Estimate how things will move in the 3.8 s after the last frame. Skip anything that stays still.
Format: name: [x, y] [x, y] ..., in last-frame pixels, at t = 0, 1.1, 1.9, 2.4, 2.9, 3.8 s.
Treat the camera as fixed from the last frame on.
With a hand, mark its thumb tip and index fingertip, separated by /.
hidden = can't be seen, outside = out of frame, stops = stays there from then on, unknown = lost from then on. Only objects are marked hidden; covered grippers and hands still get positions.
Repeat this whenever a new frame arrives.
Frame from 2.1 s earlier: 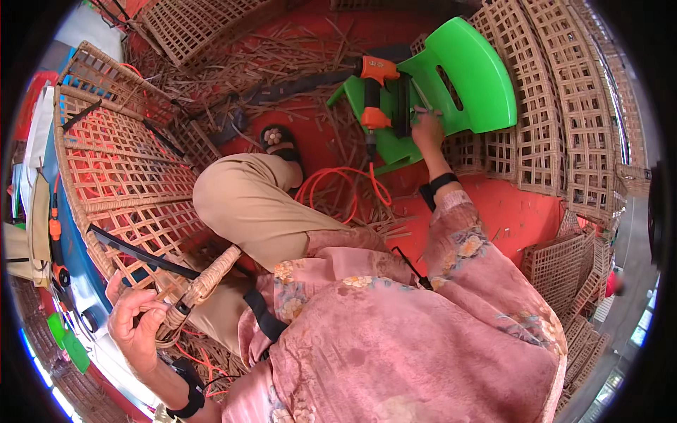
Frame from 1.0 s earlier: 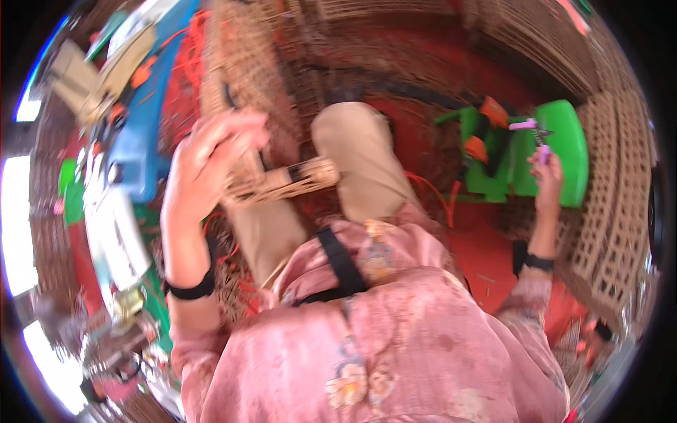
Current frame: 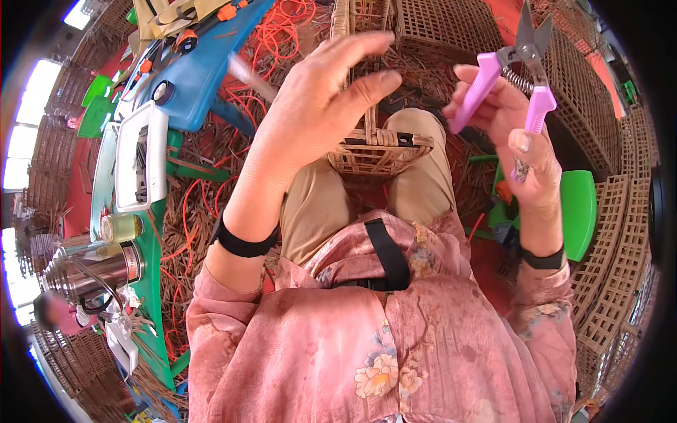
pink-handled snips: [520, 68] [422, 139] [526, 219] stops
tan wicker weaving strands: [252, 80] [375, 117] [285, 79] [298, 78] [383, 82] [387, 41]
left hand: [375, 62]/[385, 36] [375, 103]/[376, 84] [336, 160]/[322, 147] [355, 162]/[347, 160] [378, 107]/[371, 101] [367, 89]/[372, 86]
right hand: [514, 137]/[462, 71] [443, 164]/[445, 133] [517, 213]/[525, 213] [519, 203]/[522, 206] [461, 111]/[453, 84] [413, 91]/[388, 107]

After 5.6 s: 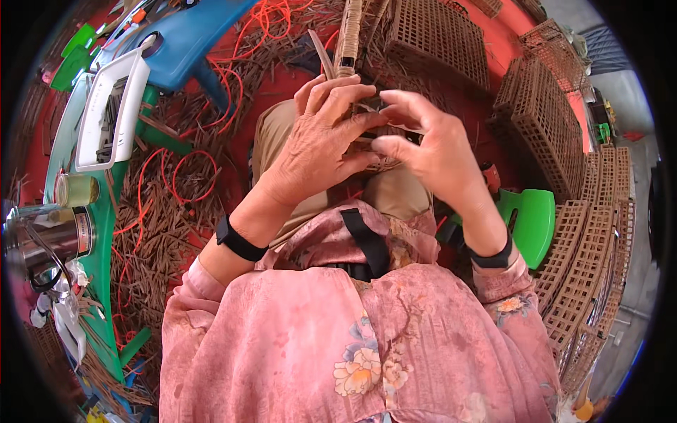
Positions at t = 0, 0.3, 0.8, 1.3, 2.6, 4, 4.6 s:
unfinished woven wicker basket frame: [362, 90] [359, 100] [358, 104] [358, 108] [362, 104] [358, 111] [356, 111]
tan wicker weaving strands: hidden hidden hidden [376, 168] [350, 168] [352, 149] [357, 137]
left hand: [370, 154]/[382, 124] [362, 156]/[379, 123] [358, 165]/[351, 150] [373, 169]/[368, 173] [334, 193]/[337, 183] [343, 162]/[344, 156] [349, 160]/[345, 147]
right hand: [383, 136]/[388, 95] [378, 145]/[375, 101] [380, 146]/[351, 112] [375, 126]/[352, 114] [372, 143]/[374, 122] stops

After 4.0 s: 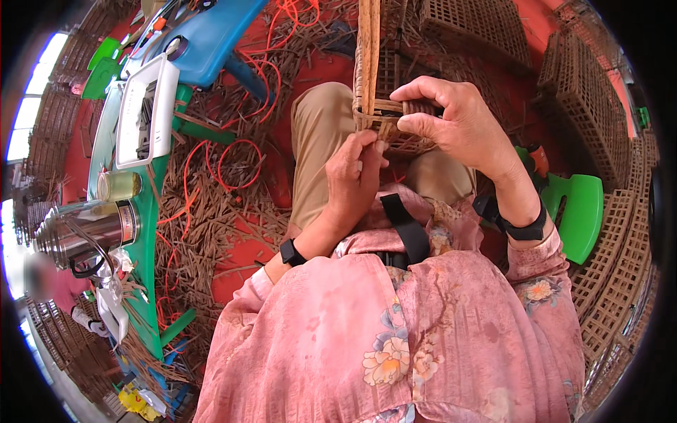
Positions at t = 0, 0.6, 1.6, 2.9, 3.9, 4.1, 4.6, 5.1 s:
tan wicker weaving strands: [383, 130] [382, 116] [395, 53] [381, 124] [382, 125] [388, 127] [411, 166] [404, 169]
left hand: [375, 144]/[376, 137] [376, 141]/[370, 128] outside [380, 145]/[375, 124] [381, 149]/[377, 127] [394, 145]/[387, 128] [390, 157]/[391, 153] [401, 173]/[400, 159]
right hand: [404, 123]/[401, 98] [400, 121]/[397, 97] [403, 122]/[406, 87] [403, 118]/[386, 78] [401, 120]/[387, 79] [400, 121]/[381, 87] [389, 105]/[383, 92] [386, 103]/[380, 91]

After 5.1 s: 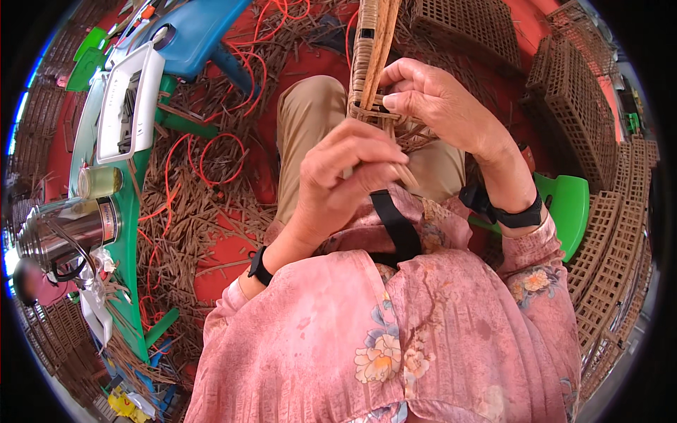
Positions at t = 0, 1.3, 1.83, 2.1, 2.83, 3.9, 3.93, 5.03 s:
unfinished woven wicker basket frame: [377, 85] [382, 81] [386, 95] [381, 92] [375, 83] stops
tan wicker weaving strands: [402, 167] [383, 114] [387, 77] [390, 62] [340, 63] [387, 145] [386, 145] [371, 124]
left hand: [398, 171]/[398, 158] [378, 120]/[376, 102] [382, 37]/[375, 27] [401, 13]/[392, 6] [342, 28]/outside [368, 139]/[382, 127] [371, 139]/[383, 127] [366, 132]/[371, 133]
right hand: [384, 99]/[377, 86] [396, 98]/[378, 86] [395, 101]/[380, 86] [398, 99]/[405, 70] [386, 120]/[391, 83] [378, 100]/[370, 85] [379, 99]/[371, 85] [372, 103]/[375, 108]

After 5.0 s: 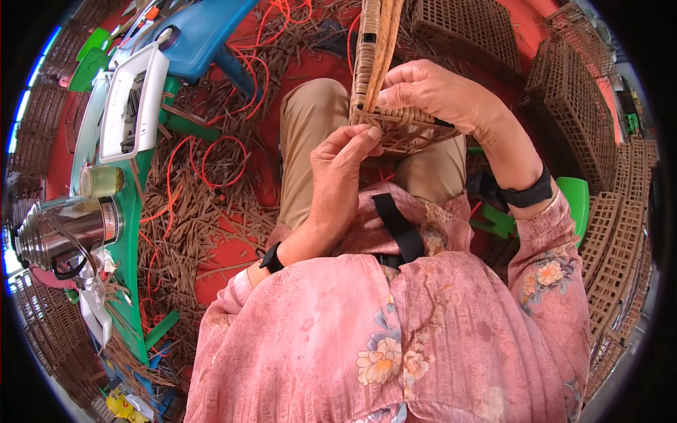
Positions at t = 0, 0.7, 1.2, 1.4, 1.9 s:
left hand: [371, 133]/[375, 134] [370, 132]/[374, 133] [376, 134]/[377, 136] [370, 133]/[368, 130] [369, 122]/[363, 123]

